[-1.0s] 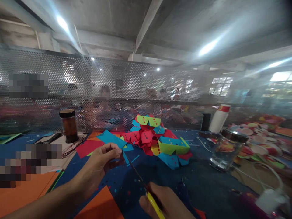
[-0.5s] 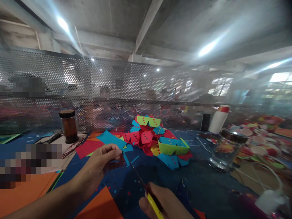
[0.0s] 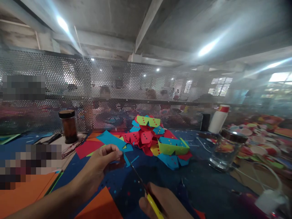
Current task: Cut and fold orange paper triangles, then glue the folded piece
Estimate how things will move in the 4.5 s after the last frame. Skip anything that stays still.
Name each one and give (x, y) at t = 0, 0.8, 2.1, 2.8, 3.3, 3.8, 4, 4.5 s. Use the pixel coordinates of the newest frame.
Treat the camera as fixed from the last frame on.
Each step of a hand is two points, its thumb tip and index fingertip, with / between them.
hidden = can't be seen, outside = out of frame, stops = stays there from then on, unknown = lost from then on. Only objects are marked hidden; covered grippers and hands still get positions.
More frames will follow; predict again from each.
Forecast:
narrow blue paper strip: (126, 159) (127, 162) (127, 162) (126, 162) (127, 163) (129, 166) stops
left hand: (124, 152)/(118, 156) (125, 155)/(120, 159) (126, 154)/(120, 159) (124, 153)/(117, 158) (125, 153)/(118, 158) (128, 156)/(121, 161) stops

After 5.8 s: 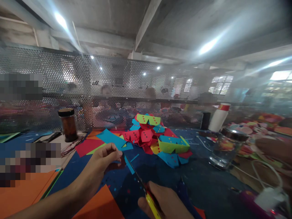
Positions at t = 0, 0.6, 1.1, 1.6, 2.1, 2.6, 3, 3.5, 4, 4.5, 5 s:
narrow blue paper strip: (128, 164) (129, 166) (131, 169) (131, 169) (131, 169) (130, 169) (131, 171) (132, 174) stops

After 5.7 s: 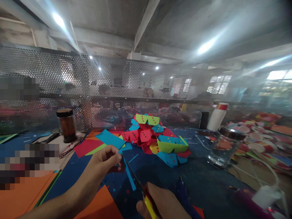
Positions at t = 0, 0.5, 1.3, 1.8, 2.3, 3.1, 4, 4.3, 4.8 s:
scissors with yellow and red handles: (142, 189) (143, 190) (143, 190) (142, 191) (150, 174) (163, 174) (156, 187) (156, 183) (153, 187)
narrow blue paper strip: (129, 175) (131, 176) (130, 176) (131, 177) (131, 177) (133, 183) outside outside outside
left hand: (127, 153)/(119, 159) (127, 157)/(120, 161) (128, 157)/(120, 162) (127, 157)/(120, 161) (127, 157)/(120, 163) (127, 175)/(125, 180) outside outside outside
right hand: (137, 203)/(147, 206) (138, 203)/(146, 204) (137, 204)/(146, 207) (138, 205)/(144, 206) (140, 192)/(146, 195) (143, 202)/(152, 194) outside/(145, 210) (135, 218)/(145, 205) outside/(143, 211)

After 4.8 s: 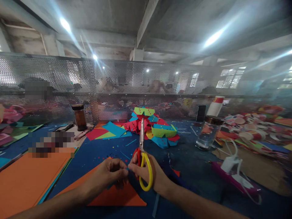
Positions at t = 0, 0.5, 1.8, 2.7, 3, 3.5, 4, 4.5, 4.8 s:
scissors with yellow and red handles: (141, 150) (140, 149) (138, 153) (136, 155) (136, 155) (137, 155) (137, 155) (138, 154) (138, 153)
narrow blue paper strip: (127, 170) (127, 167) (119, 136) stops
left hand: (130, 169)/(126, 173) (130, 167)/(125, 172) (119, 135)/(118, 140) (121, 137)/(119, 141) stops
right hand: (128, 165)/(134, 163) (128, 166)/(133, 163) (135, 160)/(142, 159) (135, 162)/(142, 162) (135, 162)/(142, 163) (133, 161)/(142, 163) (134, 161)/(142, 163) (136, 161)/(142, 161) (135, 161)/(141, 159)

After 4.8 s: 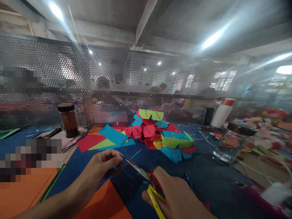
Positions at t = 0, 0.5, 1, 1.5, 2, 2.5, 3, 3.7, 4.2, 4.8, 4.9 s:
right hand: (147, 193)/(155, 189) (146, 196)/(156, 194) (146, 196)/(157, 193) (145, 193)/(155, 192) (147, 191)/(157, 193) (150, 189)/(158, 193) (147, 191)/(155, 188) (146, 195)/(157, 195) (144, 194)/(157, 197) stops

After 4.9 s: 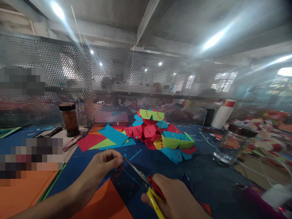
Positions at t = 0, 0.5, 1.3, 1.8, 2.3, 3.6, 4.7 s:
right hand: (145, 194)/(156, 198) (144, 191)/(156, 196) (147, 192)/(155, 191) (146, 198)/(155, 196) (146, 196)/(156, 197) (146, 191)/(154, 190) (145, 199)/(155, 199)

